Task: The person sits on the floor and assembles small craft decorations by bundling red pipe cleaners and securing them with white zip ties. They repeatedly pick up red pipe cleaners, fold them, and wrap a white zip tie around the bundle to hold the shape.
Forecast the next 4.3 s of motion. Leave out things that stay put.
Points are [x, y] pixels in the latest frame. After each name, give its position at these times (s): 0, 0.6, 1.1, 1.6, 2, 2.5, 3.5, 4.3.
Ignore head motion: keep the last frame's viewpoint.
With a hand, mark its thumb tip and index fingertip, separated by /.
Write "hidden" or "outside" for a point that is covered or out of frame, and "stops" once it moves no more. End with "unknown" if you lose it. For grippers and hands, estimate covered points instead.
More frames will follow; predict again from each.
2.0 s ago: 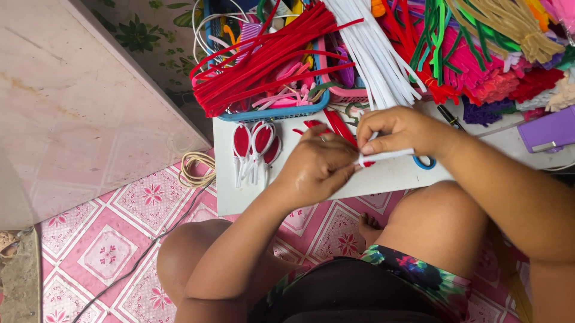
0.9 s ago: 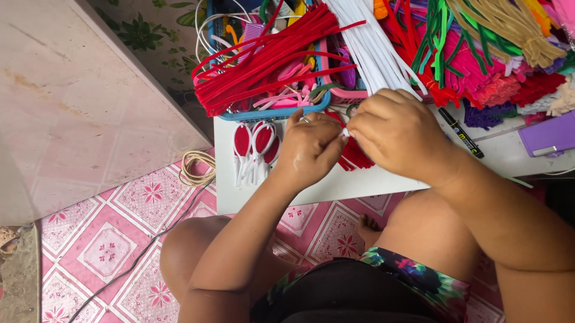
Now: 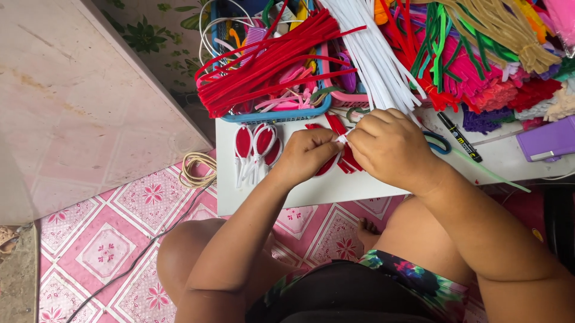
red and white pipe cleaner petal: [331, 154] [343, 158] [323, 117] [348, 145] [357, 145] [351, 159] [348, 157] [240, 145]
left hand: [336, 144]/[339, 154] [339, 150]/[340, 153] [332, 130]/[330, 120] [346, 156]/[337, 159] [352, 168]/[347, 179] [356, 160]/[355, 169] [353, 156]/[356, 162] [227, 139]/[218, 150]
right hand: [352, 136]/[357, 143] [347, 155]/[345, 164] [329, 144]/[335, 147] [353, 130]/[355, 131] [367, 125]/[368, 127] [370, 135]/[358, 135] [370, 143]/[350, 123] [378, 126]/[368, 117]

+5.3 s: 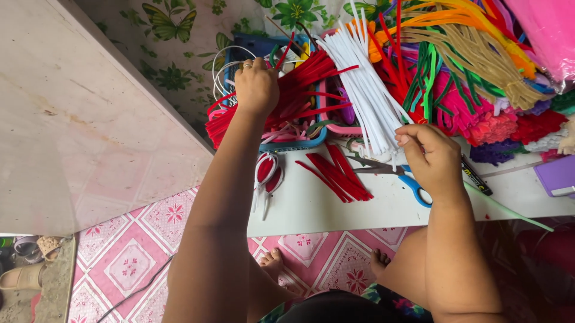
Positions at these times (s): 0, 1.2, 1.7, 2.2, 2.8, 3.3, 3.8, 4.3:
long red pipe cleaner: hidden [365, 131] [351, 150] [348, 146] [338, 74] [310, 109] [294, 118] [278, 129]
left hand: [268, 78]/[268, 80] [296, 124]/[298, 128] [267, 170]/[267, 170] [250, 168]/[257, 166] [291, 149]/[293, 144] [326, 169]/[323, 172] [326, 172]/[323, 168] [323, 184]/[322, 175]
right hand: [406, 135]/[400, 132] [426, 134]/[425, 129] [432, 130]/[430, 126] [435, 128]/[433, 125] [386, 139]/[384, 130] [333, 174]/[334, 174] [328, 179]/[328, 186] [327, 188]/[330, 203]

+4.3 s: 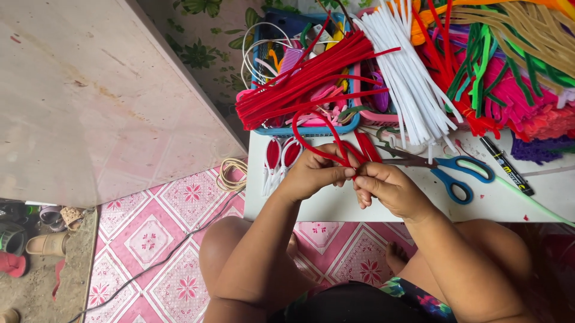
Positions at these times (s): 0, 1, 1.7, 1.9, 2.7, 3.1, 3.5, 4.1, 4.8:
long red pipe cleaner: [310, 113] [325, 158] [321, 172] [324, 170] [304, 149] [337, 168] [344, 166] [342, 166] [346, 187]
short red pipe cleaner pieces: hidden hidden hidden hidden [351, 151] [354, 160] [352, 170] [351, 169] [349, 187]
left hand: [355, 174]/[355, 165] [303, 148]/[303, 137] [284, 152]/[286, 144] [284, 146]/[286, 139] [305, 148]/[303, 149] [339, 165]/[337, 164] [344, 163]/[344, 164] [348, 163]/[343, 166] [342, 185]/[342, 183]
right hand: [358, 179]/[359, 194] [360, 187]/[363, 199] [362, 200]/[362, 210] [364, 196]/[365, 207] [352, 170]/[355, 164] [359, 168]/[361, 161] [354, 170]/[354, 162] [354, 168]/[353, 160] [355, 190]/[358, 196]

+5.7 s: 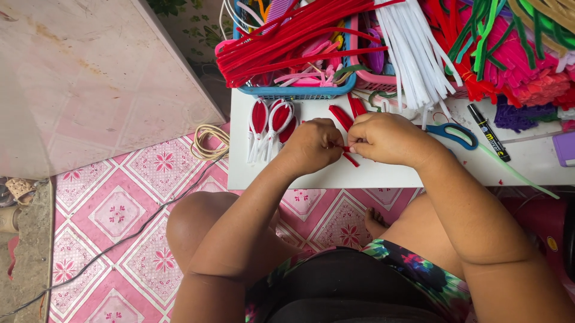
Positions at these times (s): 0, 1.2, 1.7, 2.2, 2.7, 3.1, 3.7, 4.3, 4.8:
long red pipe cleaner: [346, 150] [357, 140] [353, 129] [355, 120] [356, 132] [353, 156] [353, 142] [336, 119] [330, 111]
short red pipe cleaner pieces: [348, 150] [360, 145] [356, 134] [357, 123] [359, 137] [355, 161] [355, 148] [341, 125] hidden
white pipe cleaner: hidden hidden hidden hidden hidden hidden hidden outside [391, 190]
left hand: [342, 152]/[339, 150] [352, 122]/[351, 126] [358, 109]/[356, 112] [349, 102]/[347, 102] [377, 126]/[364, 146] [369, 153]/[358, 168] [361, 143]/[368, 150] [352, 116]/[354, 128] [342, 110]/[339, 127]
right hand: [357, 147]/[357, 146] [360, 126]/[360, 130] [362, 120]/[359, 134] [349, 133]/[342, 144] [397, 117]/[384, 122] [358, 141]/[363, 141] outside outside [360, 146]/[358, 129]

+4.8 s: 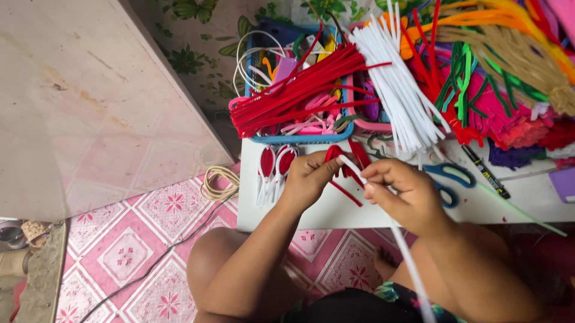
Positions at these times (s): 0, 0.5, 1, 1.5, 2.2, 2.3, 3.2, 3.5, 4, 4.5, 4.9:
long red pipe cleaner: [335, 159] [336, 158] [344, 157] [292, 144] [357, 181] [357, 181] [370, 197] [360, 202] [358, 221] [348, 214] [350, 219]
short red pipe cleaner pieces: hidden hidden hidden hidden hidden hidden hidden [360, 211] [352, 232] [345, 225] [344, 231]
white pipe cleaner: [396, 231] [374, 231] [362, 185] [355, 156] [359, 178] [360, 177] [396, 154] [385, 150] [378, 209] [369, 208] [368, 219]
left hand: [346, 158]/[343, 173] [344, 163]/[335, 177] [348, 166]/[345, 166] [293, 142]/[289, 148] [354, 188]/[349, 187] [354, 188]/[350, 187] [373, 206]/[365, 213] [364, 204]/[371, 211] [363, 226]/[345, 237] [362, 212]/[364, 210] [360, 214]/[365, 215]
right hand: [364, 190]/[361, 175] [350, 177]/[345, 165] [354, 175]/[350, 167] [452, 167]/[418, 153] [360, 161]/[347, 149] [360, 162]/[347, 151] [419, 106]/[403, 101] [404, 127]/[408, 92] [377, 219]/[375, 212] [371, 209]/[373, 206] [371, 210]/[379, 209]

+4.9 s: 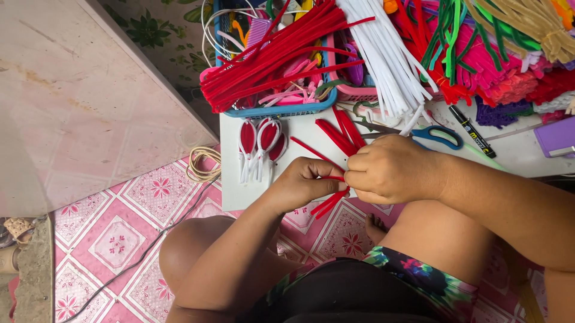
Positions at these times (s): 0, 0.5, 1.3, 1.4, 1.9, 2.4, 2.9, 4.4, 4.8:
long red pipe cleaner: [333, 191] [329, 179] [342, 166] [339, 168] [336, 169] [341, 176] [342, 162] [344, 148] [344, 146]
short red pipe cleaner pieces: [328, 204] [325, 192] hidden hidden hidden [345, 179] [345, 166] [347, 149] [347, 148]
white pipe cleaner: [352, 190] [434, 141] [353, 159] [352, 160] [346, 160] [342, 158] [343, 146] [343, 127] [343, 125]
left hand: [344, 186]/[349, 186] [343, 173]/[347, 173] [344, 165]/[341, 168] [343, 167]/[340, 169] [344, 168]/[342, 170] [347, 164]/[342, 166] [342, 150]/[337, 152] [335, 154]/[331, 158] [341, 156]/[337, 162]
right hand: [354, 181]/[363, 179] [354, 168]/[354, 168] [352, 161]/[360, 176] [354, 161]/[358, 173] [350, 156]/[356, 161] [355, 156]/[357, 154] [348, 151]/[345, 153] [347, 160]/[349, 172] [330, 175]/[315, 165]

